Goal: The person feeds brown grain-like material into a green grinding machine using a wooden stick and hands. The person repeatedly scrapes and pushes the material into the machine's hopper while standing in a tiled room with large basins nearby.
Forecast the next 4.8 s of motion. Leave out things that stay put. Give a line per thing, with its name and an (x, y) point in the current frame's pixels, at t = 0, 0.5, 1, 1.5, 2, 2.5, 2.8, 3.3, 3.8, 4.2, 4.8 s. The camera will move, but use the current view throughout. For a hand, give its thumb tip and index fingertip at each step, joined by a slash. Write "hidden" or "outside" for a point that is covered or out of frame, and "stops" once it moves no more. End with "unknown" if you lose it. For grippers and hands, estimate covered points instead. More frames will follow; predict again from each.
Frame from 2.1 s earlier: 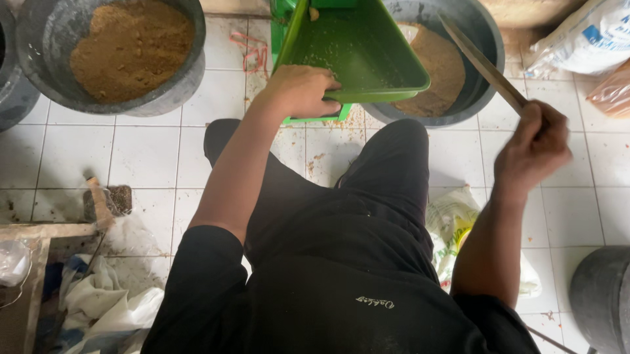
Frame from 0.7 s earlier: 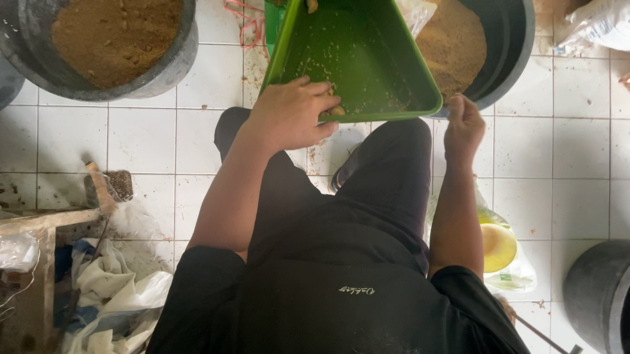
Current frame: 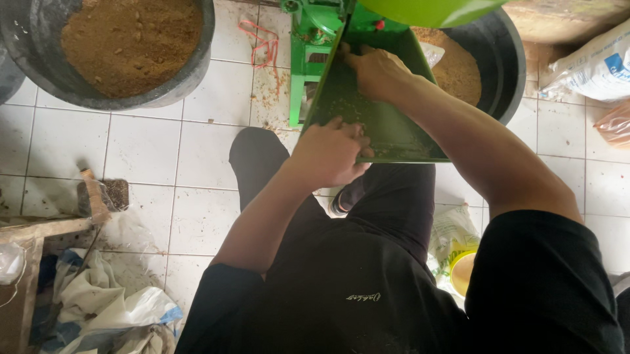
left hand: (364, 167)/(361, 147) (363, 170)/(357, 151) (340, 174)/(346, 147) (287, 141)/(282, 138) (318, 223)/(315, 225) (297, 202)/(293, 203) (311, 166)/(304, 168) (317, 155)/(310, 156) (318, 140)/(314, 144) (316, 143)/(319, 146) (361, 126)/(368, 115)
right hand: (368, 83)/(346, 55) (363, 100)/(352, 86) (346, 138)/(328, 113) (348, 192)/(328, 142) (362, 196)/(340, 144) (368, 203)/(352, 154) (362, 184)/(355, 142) (378, 175)/(382, 135) (372, 200)/(389, 175) (362, 202)/(383, 169) (343, 188)/(356, 147)

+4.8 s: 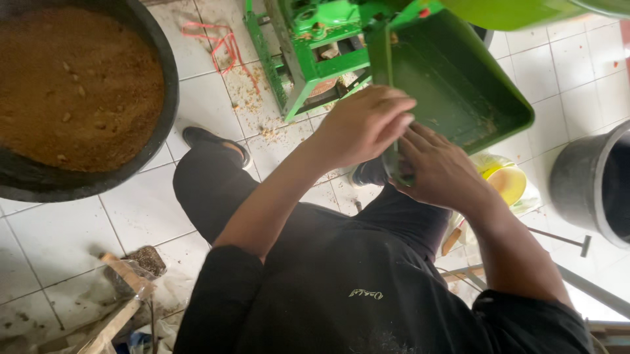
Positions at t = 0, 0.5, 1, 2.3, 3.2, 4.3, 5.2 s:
small tan lump: hidden hidden (447, 107) (447, 107) (447, 107) hidden (416, 85)
left hand: (401, 117)/(401, 101) (458, 146)/(427, 137) (436, 187)/(419, 135) (429, 153)/(401, 100) (444, 150)/(408, 112) (415, 164)/(428, 121) (425, 163)/(418, 128)
right hand: (391, 183)/(392, 136) (389, 187)/(393, 150) (453, 185)/(463, 163) (418, 120)/(413, 111) (443, 109)/(435, 100) (373, 59)/(357, 35) (406, 109)/(379, 85)

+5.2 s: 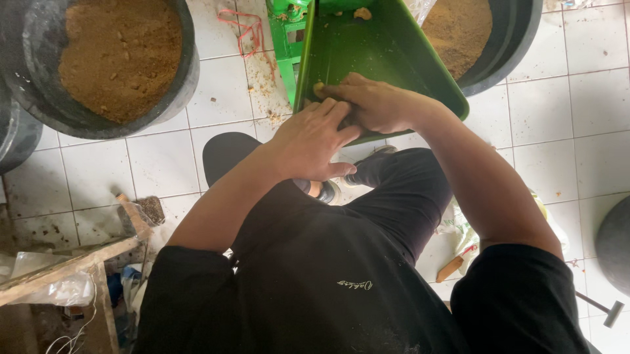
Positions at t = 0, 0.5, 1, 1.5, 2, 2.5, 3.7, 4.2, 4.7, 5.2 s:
left hand: (352, 171)/(352, 134) (346, 111)/(337, 83) (342, 175)/(322, 117) (323, 159)/(322, 128) (316, 160)/(324, 131) (322, 158)/(330, 129) (323, 154)/(327, 100) (321, 152)/(337, 110) stops
right hand: (349, 115)/(325, 89) (340, 129)/(333, 126) (344, 162)/(331, 136) (336, 153)/(337, 142) (326, 150)/(329, 138) (323, 152)/(328, 137) (334, 153)/(338, 120) (356, 138)/(352, 118) stops

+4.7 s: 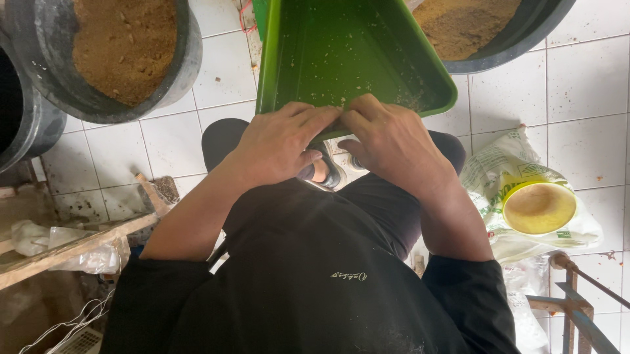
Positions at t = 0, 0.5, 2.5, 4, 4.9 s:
flat wooden stick: hidden hidden hidden (383, 48) (492, 87)
left hand: (320, 157)/(334, 111) (321, 159)/(337, 114) (341, 144)/(359, 110) (333, 145)/(353, 113) (337, 156)/(343, 101)

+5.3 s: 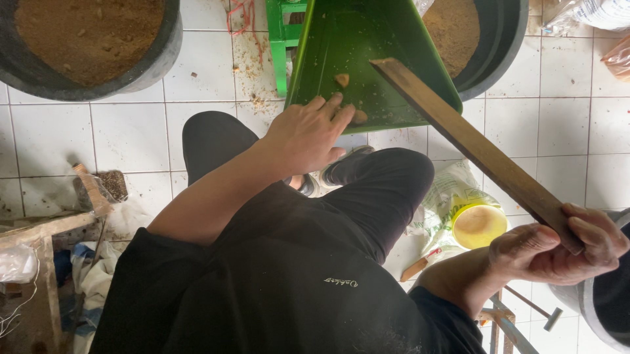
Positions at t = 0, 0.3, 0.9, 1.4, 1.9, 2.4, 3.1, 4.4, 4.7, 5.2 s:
flat wooden stick: (472, 146) (448, 151) (394, 81) (368, 64) (440, 105) (481, 149) (448, 130) (409, 121) (384, 112) (402, 102)
small tan lump: (359, 116) (359, 116) (359, 116) (359, 116) (359, 116) (358, 116) hidden (341, 12) (341, 12) hidden
left hand: (340, 153)/(347, 105) (340, 155)/(349, 109) (342, 155)/(352, 110) (340, 156)/(350, 111) (345, 150)/(338, 115) (345, 152)/(351, 118) (347, 151)/(344, 116) (346, 150)/(341, 125) (346, 149)/(343, 125) (346, 150)/(349, 115)
right hand: (549, 234)/(571, 222) (518, 225)/(540, 212) (410, 140)/(431, 139) (387, 132)/(403, 126) (487, 182)/(500, 181) (571, 236)/(585, 226) (505, 206)/(518, 201) (464, 197)/(478, 195) (417, 178)/(440, 178) (437, 173)/(454, 173)

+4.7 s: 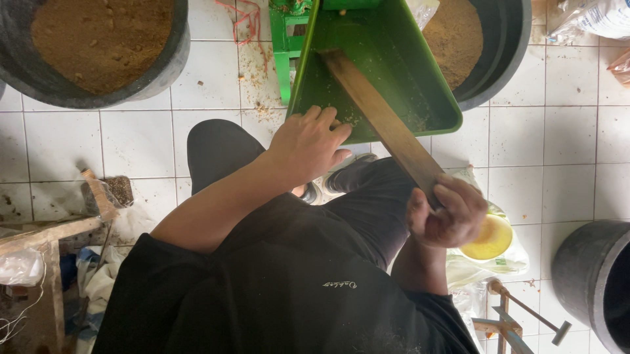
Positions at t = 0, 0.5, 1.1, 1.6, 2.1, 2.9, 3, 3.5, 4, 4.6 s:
flat wooden stick: (384, 120) (402, 110) (426, 136) (372, 82) (382, 80) (435, 139) (421, 140) (389, 119) (375, 108) (363, 92)
small tan lump: hidden (339, 119) (341, 115) (340, 116) (339, 117) (342, 48) (342, 48) (342, 48) (342, 48) (336, 17)
left hand: (347, 156)/(344, 132) (346, 156)/(350, 123) (347, 154)/(350, 120) (347, 155)/(346, 124) (347, 156)/(345, 123) (345, 156)/(334, 133) (346, 155)/(334, 133) (346, 154)/(333, 136) (348, 156)/(337, 133) (346, 156)/(338, 131)
right hand: (416, 185)/(439, 185) (436, 181)/(453, 180) (469, 209)/(485, 206) (392, 152)/(410, 151) (400, 146)/(417, 144) (480, 218)/(498, 211) (471, 219)/(491, 211) (418, 189)/(442, 191) (389, 171)/(412, 174) (380, 166)/(403, 170)

